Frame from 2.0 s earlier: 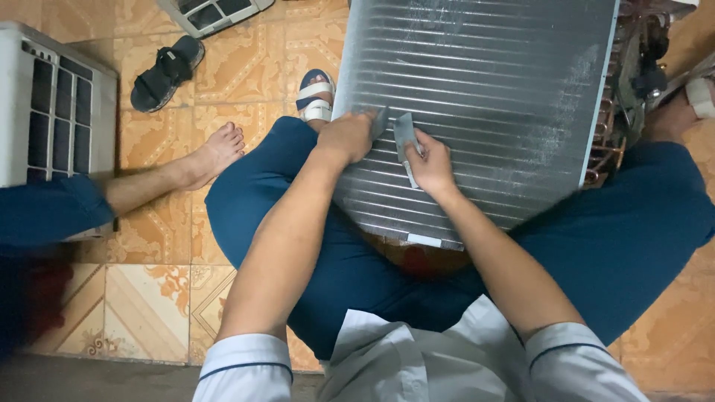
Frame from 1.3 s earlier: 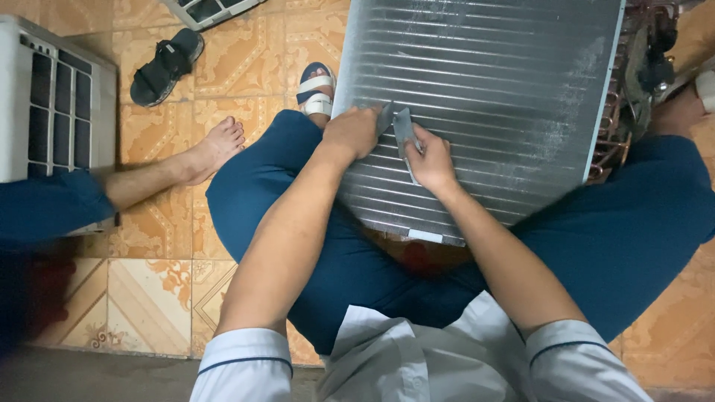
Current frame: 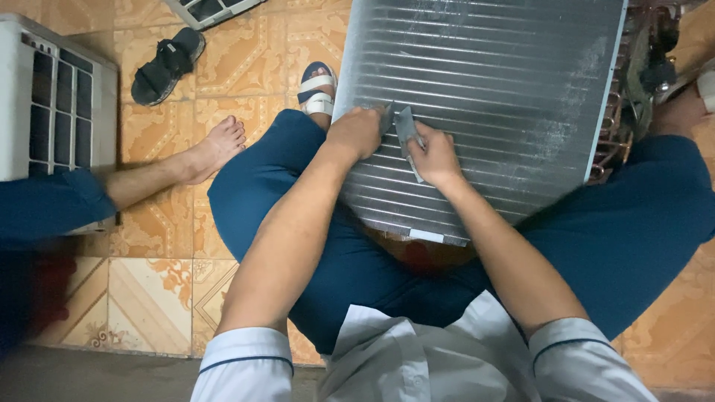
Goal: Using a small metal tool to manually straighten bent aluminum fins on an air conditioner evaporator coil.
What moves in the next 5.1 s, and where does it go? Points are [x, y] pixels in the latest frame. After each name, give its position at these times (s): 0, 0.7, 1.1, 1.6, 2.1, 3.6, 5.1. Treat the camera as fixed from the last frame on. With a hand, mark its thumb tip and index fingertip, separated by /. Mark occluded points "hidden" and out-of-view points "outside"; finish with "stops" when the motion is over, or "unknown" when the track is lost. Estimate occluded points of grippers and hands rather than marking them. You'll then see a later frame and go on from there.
flat metal scraper blade: [385, 119] [385, 120] [388, 119] [378, 106] [386, 116] [387, 119] [375, 112]
flat metal scraper blade with label: [408, 140] [407, 140] [407, 138] [432, 122] [425, 136] [411, 140] [419, 132]
left hand: [376, 130]/[376, 124] [375, 131]/[374, 127] [383, 129]/[387, 106] [367, 121]/[372, 102] [374, 128]/[380, 112] [374, 131]/[381, 112] [363, 122]/[365, 105]
right hand: [410, 141]/[409, 124] [407, 141]/[409, 125] [409, 139]/[404, 121] [431, 121]/[428, 110] [423, 133]/[424, 128] [411, 138]/[413, 134] [416, 130]/[416, 125]

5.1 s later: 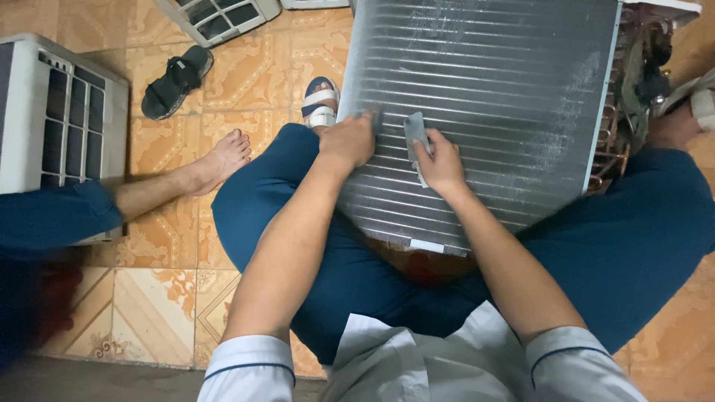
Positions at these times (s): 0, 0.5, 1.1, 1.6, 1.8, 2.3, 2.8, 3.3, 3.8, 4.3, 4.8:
flat metal scraper blade: [375, 125] [370, 123] [370, 125] [374, 124] [378, 128] [374, 126] [375, 128] [375, 127] [376, 127] [376, 129] [361, 110]
flat metal scraper blade with label: [418, 144] [420, 145] [416, 145] [414, 145] [413, 146] [410, 145] [407, 145] [402, 146] [403, 144] [401, 146] [408, 130]
left hand: [363, 135]/[366, 118] [358, 136]/[359, 129] [362, 135]/[360, 129] [366, 139]/[361, 125] [370, 141]/[367, 126] [363, 141]/[361, 126] [362, 139]/[362, 131] [366, 141]/[363, 134] [363, 145]/[362, 133] [365, 146]/[363, 134] [352, 134]/[351, 118]
right hand: [415, 142]/[415, 137] [415, 148]/[417, 137] [414, 150]/[421, 140] [413, 151]/[419, 140] [413, 152]/[418, 140] [410, 151]/[414, 140] [408, 151]/[412, 138] [398, 151]/[406, 139] [400, 148]/[407, 136] [399, 149]/[405, 138] [408, 137]/[413, 122]

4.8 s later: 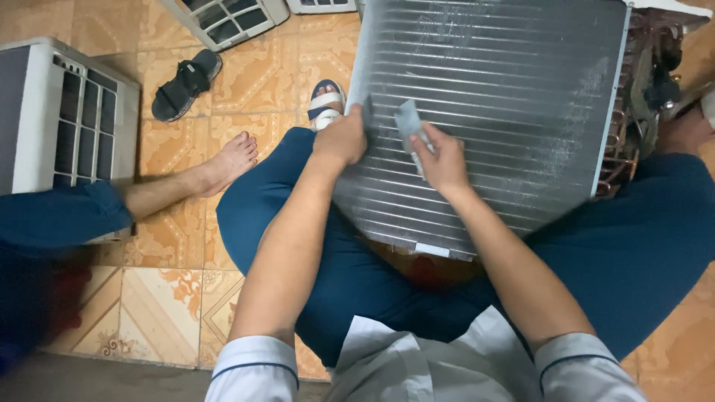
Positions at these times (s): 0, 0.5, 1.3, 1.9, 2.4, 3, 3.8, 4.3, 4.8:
flat metal scraper blade: [366, 113] [379, 129] [381, 131] [379, 131] [381, 134] [379, 133] [376, 128] [381, 134] [381, 134]
flat metal scraper blade with label: [413, 133] [408, 148] [407, 148] [404, 149] [405, 149] [404, 148] [414, 143] [406, 150] [406, 151]
left hand: [357, 136]/[357, 121] [365, 142]/[368, 126] [371, 146]/[370, 136] [368, 147]/[369, 139] [371, 147]/[369, 139] [370, 147]/[368, 137] [364, 147]/[365, 130] [370, 152]/[371, 132] [368, 151]/[369, 134]
right hand: [413, 140]/[418, 125] [408, 151]/[410, 141] [406, 151]/[407, 142] [406, 153]/[408, 144] [407, 151]/[408, 143] [405, 151]/[407, 143] [414, 146]/[416, 135] [405, 151]/[409, 142] [406, 153]/[407, 143]

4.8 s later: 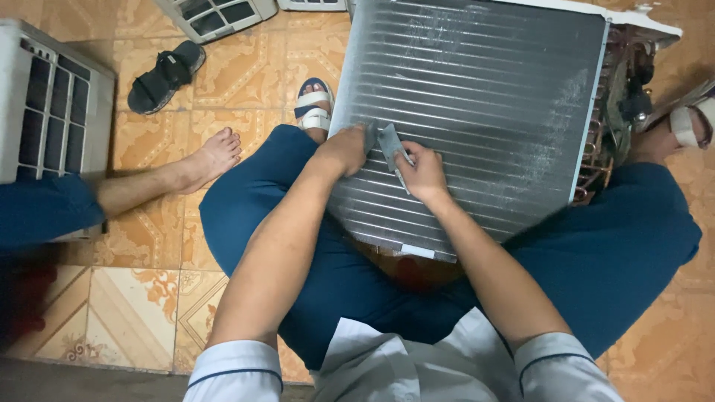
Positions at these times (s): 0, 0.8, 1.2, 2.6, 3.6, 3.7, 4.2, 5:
flat metal scraper blade: [370, 137] [368, 140] [367, 126] [357, 136] [362, 126] [361, 123] [164, 23] [367, 126]
flat metal scraper blade with label: [394, 154] [390, 157] [392, 144] [417, 148] [410, 161] [410, 172] [415, 164] [423, 156]
left hand: [357, 154]/[358, 136] [361, 150]/[362, 138] [360, 140]/[362, 123] [344, 154]/[348, 140] [338, 138]/[355, 127] [337, 138]/[354, 128] [227, 55]/[208, 35] [360, 145]/[359, 134]
right hand: [395, 156]/[396, 147] [390, 158]/[393, 148] [395, 148]/[398, 134] [418, 151]/[417, 158] [416, 161]/[415, 165] [414, 171]/[414, 177] [418, 167]/[417, 172] [419, 161]/[419, 165]

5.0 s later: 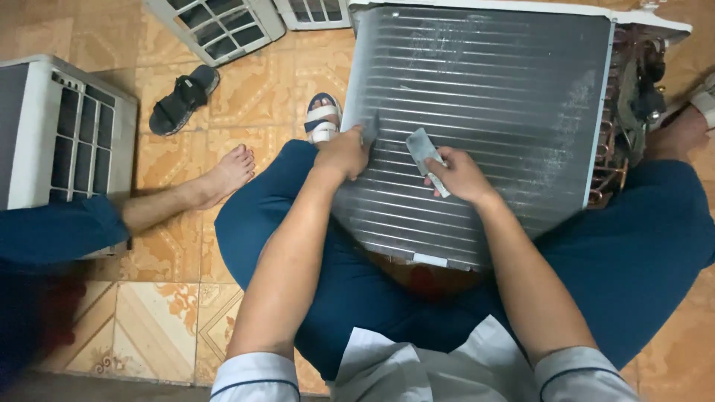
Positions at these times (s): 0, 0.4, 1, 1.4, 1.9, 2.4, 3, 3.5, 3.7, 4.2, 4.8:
flat metal scraper blade: [370, 131] [377, 141] [383, 146] [386, 141] [384, 144] [387, 144] [389, 144] [388, 144] [388, 146] [390, 146] [378, 136]
flat metal scraper blade with label: [427, 159] [421, 155] [418, 158] [419, 157] [424, 156] [420, 158] stops
left hand: [364, 149]/[362, 139] [367, 151]/[362, 148] [374, 155]/[368, 157] [377, 152]/[372, 151] [374, 156]/[371, 153] [379, 153]/[374, 153] [380, 154]/[374, 155] [378, 152]/[373, 156] [378, 155]/[373, 159] [383, 154]/[382, 147] [370, 147]/[369, 143]
right hand: [423, 163]/[424, 168] [424, 162]/[423, 164] [420, 162]/[419, 165] [421, 161]/[420, 165] [420, 160]/[420, 165] [417, 164]/[418, 169] [420, 163]/[420, 170] [422, 164]/[421, 167] [419, 165]/[418, 169] [406, 170]/[409, 172] [417, 162]/[414, 164]

